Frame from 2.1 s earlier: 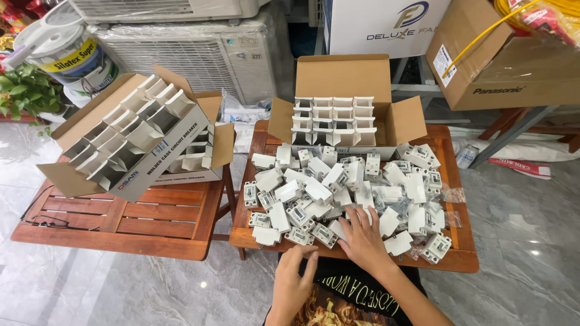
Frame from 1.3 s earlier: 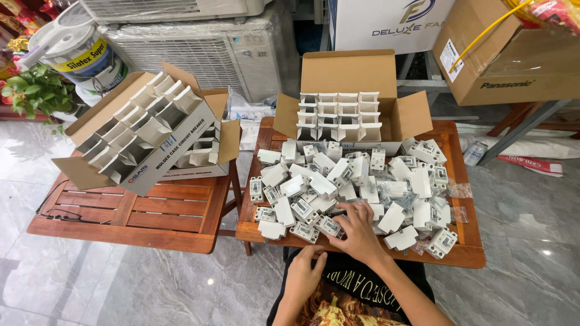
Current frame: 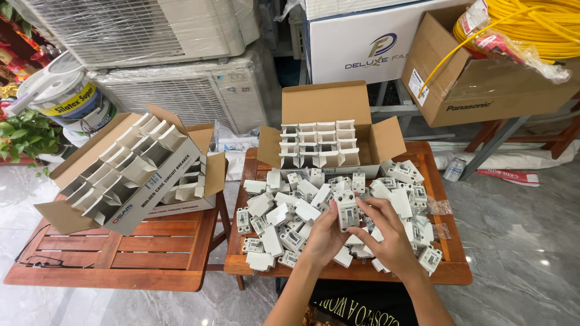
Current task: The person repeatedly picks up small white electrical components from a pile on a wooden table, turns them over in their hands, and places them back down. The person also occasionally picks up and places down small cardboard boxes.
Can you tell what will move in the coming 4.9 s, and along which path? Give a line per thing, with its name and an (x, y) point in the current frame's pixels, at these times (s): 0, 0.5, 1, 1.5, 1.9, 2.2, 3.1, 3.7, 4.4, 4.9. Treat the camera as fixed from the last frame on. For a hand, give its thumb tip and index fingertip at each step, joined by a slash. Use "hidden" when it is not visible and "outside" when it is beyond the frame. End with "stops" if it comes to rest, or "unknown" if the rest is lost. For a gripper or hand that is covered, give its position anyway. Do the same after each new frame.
left hand: (332, 201)/(354, 195) (338, 204)/(358, 199) (342, 204)/(362, 204) (335, 200)/(359, 201) (335, 200)/(357, 196) (335, 200)/(355, 195) (337, 198)/(362, 198) (334, 202)/(357, 198) (336, 205)/(355, 205) (343, 207)/(348, 198)
right hand: (353, 230)/(356, 200) (356, 230)/(356, 206) (360, 223)/(361, 208) (359, 216)/(356, 202) (356, 223)/(354, 201) (351, 229)/(349, 207) (354, 231)/(359, 205) (354, 233)/(360, 208) (366, 224)/(360, 204) (359, 226)/(361, 202)

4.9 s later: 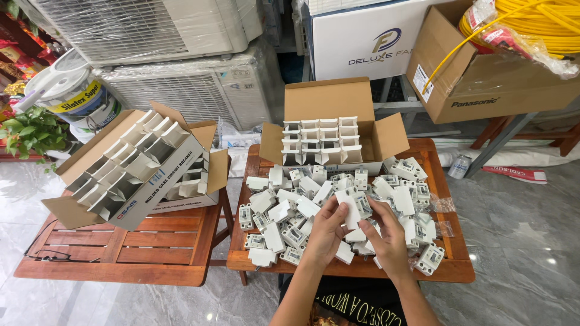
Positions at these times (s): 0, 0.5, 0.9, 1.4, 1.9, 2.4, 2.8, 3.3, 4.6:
white circuit breaker: (354, 207) (358, 204) (359, 204) (359, 205) (357, 207) (361, 207) (362, 212) (364, 217) (355, 208)
left hand: (345, 203)/(350, 195) (352, 213)/(348, 187) (354, 217)/(347, 187) (351, 214)/(349, 191) (348, 214)/(349, 195) (360, 226)/(349, 191) (369, 232)/(354, 193) (367, 235)/(354, 195) (358, 222)/(344, 191)
right hand: (360, 222)/(363, 199) (371, 217)/(371, 195) (373, 218)/(371, 198) (370, 219)/(370, 197) (365, 224)/(370, 199) (373, 217)/(372, 198) stops

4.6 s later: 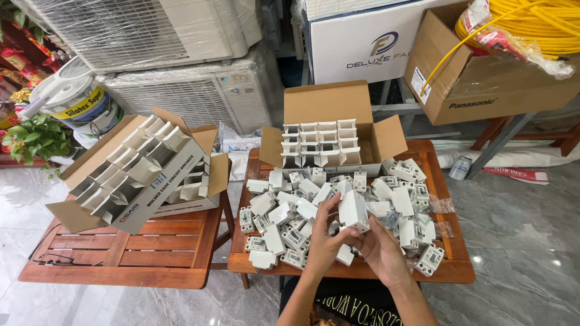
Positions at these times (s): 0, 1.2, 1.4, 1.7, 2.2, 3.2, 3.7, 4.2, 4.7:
white circuit breaker: (354, 212) (363, 221) (364, 219) (364, 219) (367, 218) (352, 221) (349, 220) (367, 219) (392, 224)
left hand: (357, 226)/(343, 194) (362, 244)/(355, 212) (361, 242)/(357, 213) (362, 242)/(356, 212) (361, 238)/(359, 212) (354, 239)/(339, 206) (344, 237)/(337, 207) (302, 140)/(303, 128) (283, 130)/(292, 127)
right hand: (370, 219)/(355, 207) (374, 224)/(365, 211) (376, 221)/(365, 207) (376, 218)/(362, 210) (377, 217)/(360, 209) (371, 224)/(357, 219) (348, 230)/(353, 214) (370, 223)/(372, 210) (396, 224)/(401, 215)

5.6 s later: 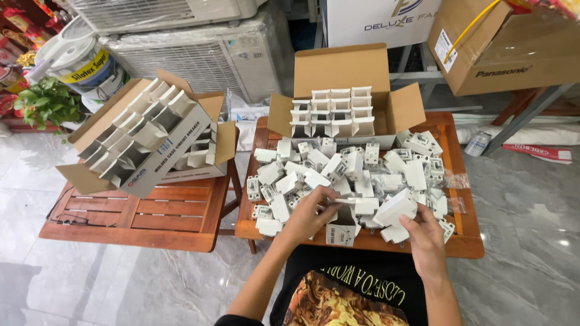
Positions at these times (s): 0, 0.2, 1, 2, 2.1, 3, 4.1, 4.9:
white circuit breaker: (395, 208) (373, 223) (345, 232) (339, 242) (338, 242) (339, 242) (336, 240) (336, 238)
small white cardboard box: (342, 226) (340, 235) (336, 248) (341, 244) (341, 245) (340, 243) (340, 241) (341, 237)
left hand: (337, 208)/(336, 204) (332, 230)/(340, 216) (323, 235)/(325, 236) (330, 248)/(337, 228) (334, 253)/(338, 229) (337, 253)/(336, 230) (337, 250)/(334, 236) (334, 247)/(333, 229)
right hand: (404, 217)/(406, 203) (382, 232)/(383, 214) (350, 246)/(352, 222) (349, 251)/(343, 235) (348, 252)/(343, 235) (346, 254)/(344, 236) (417, 244)/(417, 240) (376, 189)/(381, 189)

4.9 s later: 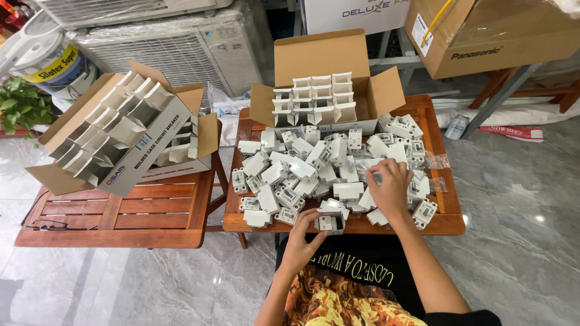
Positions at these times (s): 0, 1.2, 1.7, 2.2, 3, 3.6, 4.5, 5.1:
small clear bag of screws: (376, 177) (331, 213) (330, 222) (332, 222) hidden hidden hidden hidden
left hand: (325, 232)/(323, 215) (318, 212)/(328, 205) (322, 225)/(322, 219) (321, 233)/(321, 218) (320, 232)/(321, 222) (321, 231)/(323, 223) (323, 227)/(324, 226) (327, 229)/(328, 225)
right hand: (363, 173)/(368, 172) (341, 221)/(334, 214) (337, 223)/(337, 219) (336, 218)/(337, 216) (329, 241)/(343, 229) (338, 235)/(333, 224) (333, 229)/(330, 225) (333, 231)/(331, 227)

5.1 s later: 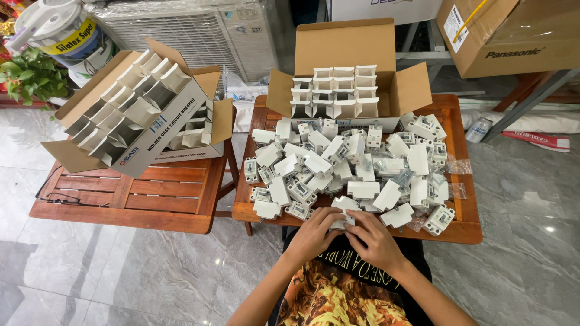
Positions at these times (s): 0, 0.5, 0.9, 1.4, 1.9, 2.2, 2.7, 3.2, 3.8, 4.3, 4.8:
small white cardboard box: (343, 220) (300, 109) (305, 48) (300, 63) (305, 72) (307, 76) (304, 77) (302, 75) (299, 74) (296, 67) (296, 68)
cluster of open small white boxes: (337, 92) (337, 92) (337, 92) (347, 84) (347, 85) (348, 86) (348, 87) (347, 86) (349, 87) stops
left hand: (339, 227)/(341, 224) (301, 124)/(300, 98) (304, 57)/(305, 36) (299, 73)/(301, 54) (302, 79)/(307, 64) (301, 80)/(307, 70) (305, 78)/(304, 79) (309, 76)/(301, 73) (310, 63)/(287, 86) (299, 43)/(309, 79) (300, 47)/(312, 79)
right hand: (346, 231)/(344, 227) (337, 120)/(337, 110) (310, 84)/(315, 70) (317, 85)/(316, 74) (316, 85)/(316, 76) (316, 87)/(316, 77) (330, 84)/(317, 74) (339, 78)/(328, 73) (336, 73)/(325, 74) (334, 79)/(328, 76) (333, 84)/(324, 74)

